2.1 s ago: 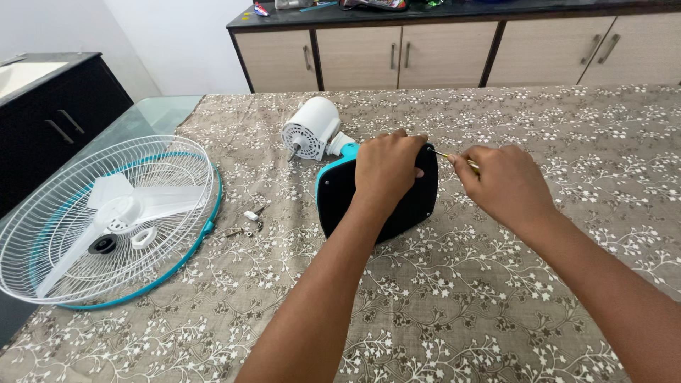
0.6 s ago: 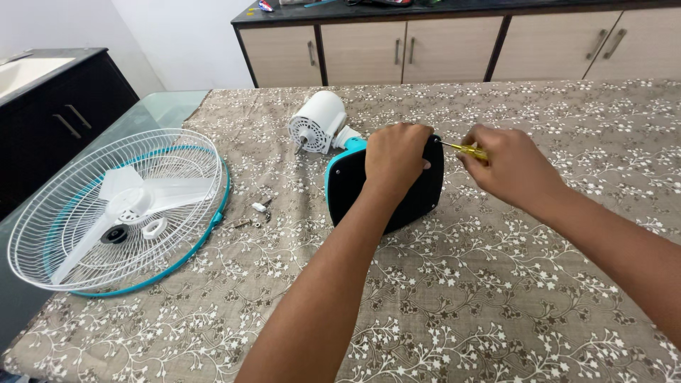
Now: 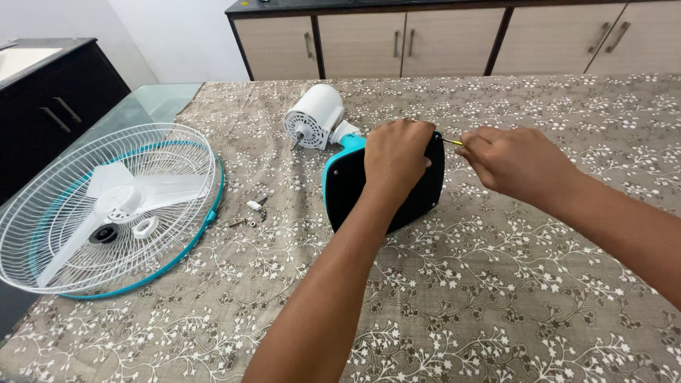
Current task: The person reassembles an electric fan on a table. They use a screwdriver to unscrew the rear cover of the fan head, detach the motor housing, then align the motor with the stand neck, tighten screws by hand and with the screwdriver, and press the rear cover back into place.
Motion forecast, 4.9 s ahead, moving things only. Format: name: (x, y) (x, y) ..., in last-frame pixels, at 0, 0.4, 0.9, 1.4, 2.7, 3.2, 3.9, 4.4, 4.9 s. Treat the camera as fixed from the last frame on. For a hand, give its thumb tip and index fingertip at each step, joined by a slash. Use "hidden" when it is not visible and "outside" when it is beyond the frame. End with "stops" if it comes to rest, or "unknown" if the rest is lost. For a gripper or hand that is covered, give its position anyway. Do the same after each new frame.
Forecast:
turquoise fan stand with black base plate: (370, 180) (370, 178) (371, 179) (364, 183) (409, 168) (410, 167) (425, 162) (416, 170) (373, 183)
yellow screwdriver: (461, 144) (470, 141) (465, 139) (448, 190) (431, 252) (423, 256) (426, 257) (419, 249) (464, 235)
left hand: (428, 164)/(423, 139) (429, 161)/(425, 138) (428, 159)/(424, 142) (426, 151)/(429, 126) (384, 219)/(376, 196) (389, 225)/(375, 200) (395, 225)/(382, 205) (379, 220)/(368, 199) (353, 215)/(328, 185)
right hand: (461, 157)/(471, 149) (466, 141)/(466, 142) (466, 139)/(463, 153) (452, 194)/(439, 203) (423, 257)/(420, 245) (410, 262)/(416, 248) (411, 254)/(413, 248) (409, 248)/(407, 246) (457, 240)/(455, 234)

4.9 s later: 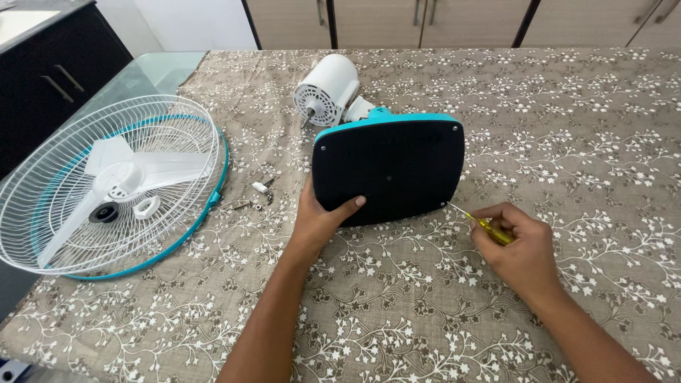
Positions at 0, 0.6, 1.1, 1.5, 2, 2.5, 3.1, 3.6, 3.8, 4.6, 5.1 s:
turquoise fan stand with black base plate: (387, 165) (392, 165) (389, 163) (391, 165) (397, 161) (396, 153) (396, 156) (397, 155) (380, 166) (373, 178) (371, 176)
yellow screwdriver: (484, 224) (481, 228) (471, 220) (466, 213) (443, 198) (400, 187) (377, 180) (394, 187) (437, 170) (481, 153) (478, 161)
left hand: (364, 199)/(338, 166) (375, 207)/(351, 173) (374, 211)/(359, 191) (376, 213)/(359, 191) (367, 186)/(343, 145) (353, 177)/(345, 138) (365, 183)/(347, 138) (361, 184)/(345, 139) (332, 167)/(320, 127) (430, 125)/(423, 124) (436, 125)/(430, 127)
right hand: (476, 230)/(474, 222) (465, 228)/(467, 221) (464, 220)/(463, 213) (469, 213)/(460, 220) (432, 204)/(434, 193) (386, 192)/(388, 178) (380, 202)/(384, 175) (386, 187)/(381, 179) (426, 172)/(427, 157) (463, 158)/(461, 139) (461, 164)/(460, 149)

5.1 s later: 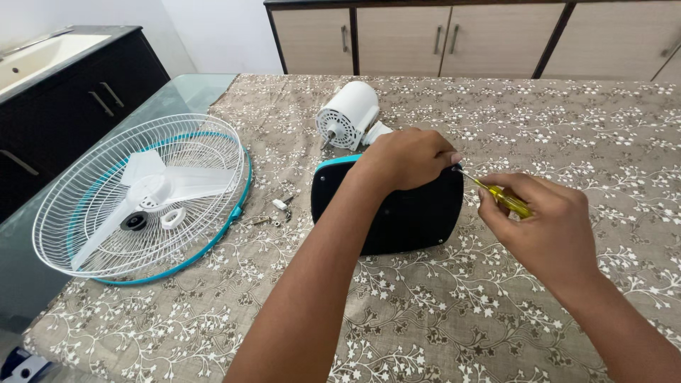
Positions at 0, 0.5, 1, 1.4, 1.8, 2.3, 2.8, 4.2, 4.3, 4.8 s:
turquoise fan stand with black base plate: (392, 202) (391, 203) (393, 206) (396, 208) (395, 206) (394, 200) (417, 196) (492, 161) stops
yellow screwdriver: (499, 195) (495, 198) (466, 181) (467, 183) (469, 184) (473, 214) (464, 260) (463, 181) (462, 178) (468, 174)
left hand: (458, 157)/(452, 158) (457, 156)/(452, 158) (458, 157)/(448, 160) (459, 155)/(442, 159) (451, 153)/(439, 155) (396, 138)/(401, 126) (393, 237)/(361, 204) (369, 201)/(359, 194) (371, 188)/(355, 186) (365, 118)/(325, 110)
right hand: (482, 197)/(482, 182) (480, 197)/(480, 184) (483, 201)/(476, 186) (468, 199)/(474, 180) (463, 187)/(465, 177) (468, 218)/(466, 224) (444, 262)/(445, 255) (438, 162)/(449, 173) (438, 159)/(450, 169) (453, 149)/(454, 162)

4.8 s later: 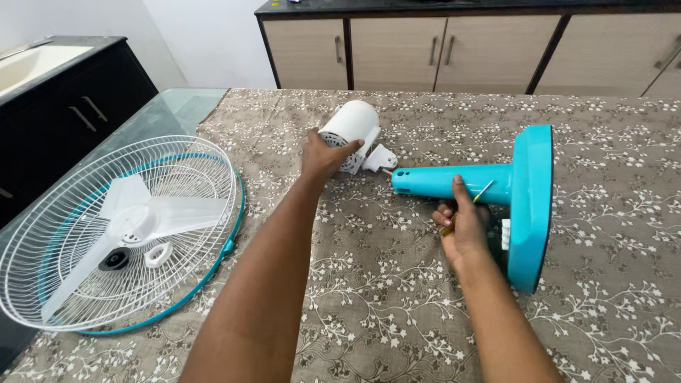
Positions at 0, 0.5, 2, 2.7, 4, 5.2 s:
turquoise fan stand with black base plate: (498, 188) (529, 193) (544, 207) (537, 198) (525, 194) (528, 193)
white fan motor housing: (351, 134) (325, 172) (314, 206) (312, 209) (321, 209) (332, 212)
yellow screwdriver: (472, 204) (487, 205) (506, 236) (492, 235) (478, 230) (455, 229)
left hand: (361, 144)/(318, 134) (329, 181)/(302, 195) (337, 235)/(292, 228) (343, 236)/(296, 231) (350, 235)/(303, 231) (366, 235)/(317, 235)
right hand: (456, 178)/(457, 191) (480, 177)/(471, 187) (490, 223)/(490, 225) (485, 214)/(482, 221) (447, 222)/(460, 224) (423, 221)/(436, 227)

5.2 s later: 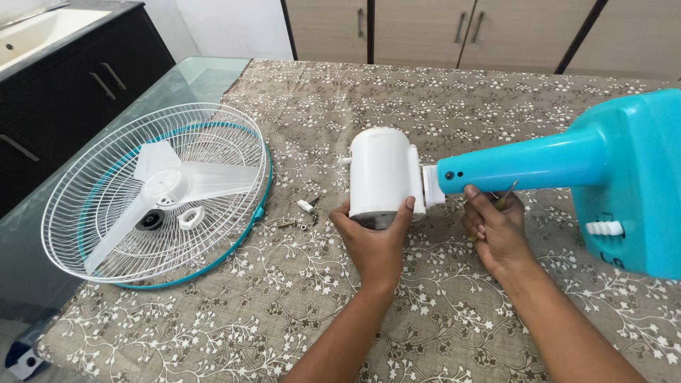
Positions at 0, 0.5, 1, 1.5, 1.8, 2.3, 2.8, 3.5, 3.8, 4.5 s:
turquoise fan stand with black base plate: (588, 165) (569, 160) (573, 161) (573, 161) (573, 161) (573, 161) (573, 161) (585, 154) (583, 163) (579, 163)
white fan motor housing: (384, 174) (383, 183) (382, 190) (382, 190) (382, 190) (382, 190) (379, 174) (375, 176) (362, 185) (359, 188)
yellow screwdriver: (501, 201) (501, 203) (500, 222) (463, 270) stops
long metal bolt: (287, 224) (287, 224) (290, 222) (292, 219) (294, 217) (485, 234) (485, 227) (467, 153) (455, 140) (455, 144)
left hand: (410, 202)/(357, 201) (407, 197)/(350, 202) (341, 221)/(331, 206) (291, 230)/(285, 225) (301, 217)/(298, 216) (479, 238)/(477, 228) (444, 211)/(435, 169) (446, 200)/(432, 168) (443, 204)/(430, 162) (447, 203)/(430, 172)
right hand: (467, 192)/(480, 199) (467, 192)/(476, 194) (463, 211)/(462, 211) (450, 277)/(451, 247) (450, 275)/(453, 244) (485, 243)/(485, 225) (488, 238)/(491, 226) (464, 141)/(477, 133) (458, 146)/(474, 134) (452, 149)/(470, 144)

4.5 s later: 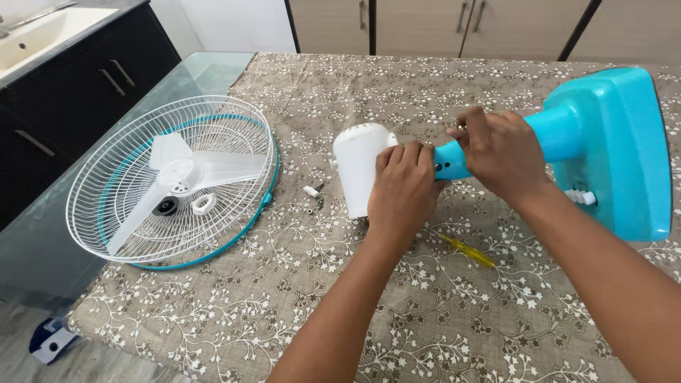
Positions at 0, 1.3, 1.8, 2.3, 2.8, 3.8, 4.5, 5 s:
turquoise fan stand with black base plate: (569, 144) (566, 140) (568, 140) (568, 138) (563, 138) (544, 126) (538, 126) (538, 126)
white fan motor housing: (363, 169) (364, 168) (364, 169) (364, 168) (362, 168) (363, 162) (377, 170) (377, 170)
long metal bolt: (453, 128) (441, 162) (441, 165) hidden hidden hidden hidden hidden
left hand: (446, 184)/(429, 154) (443, 182)/(433, 147) (442, 180)/(431, 149) (446, 184)/(430, 146) (439, 182)/(428, 145) (440, 172)/(421, 156) (298, 175)/(296, 165) (315, 215)/(313, 203)
right hand: (450, 132)/(468, 128) (448, 172)/(446, 159) (445, 184)/(445, 167) (461, 179)/(452, 158) (459, 179)/(443, 160) (498, 204)/(502, 192) (467, 210)/(468, 198) (455, 227)/(454, 215)

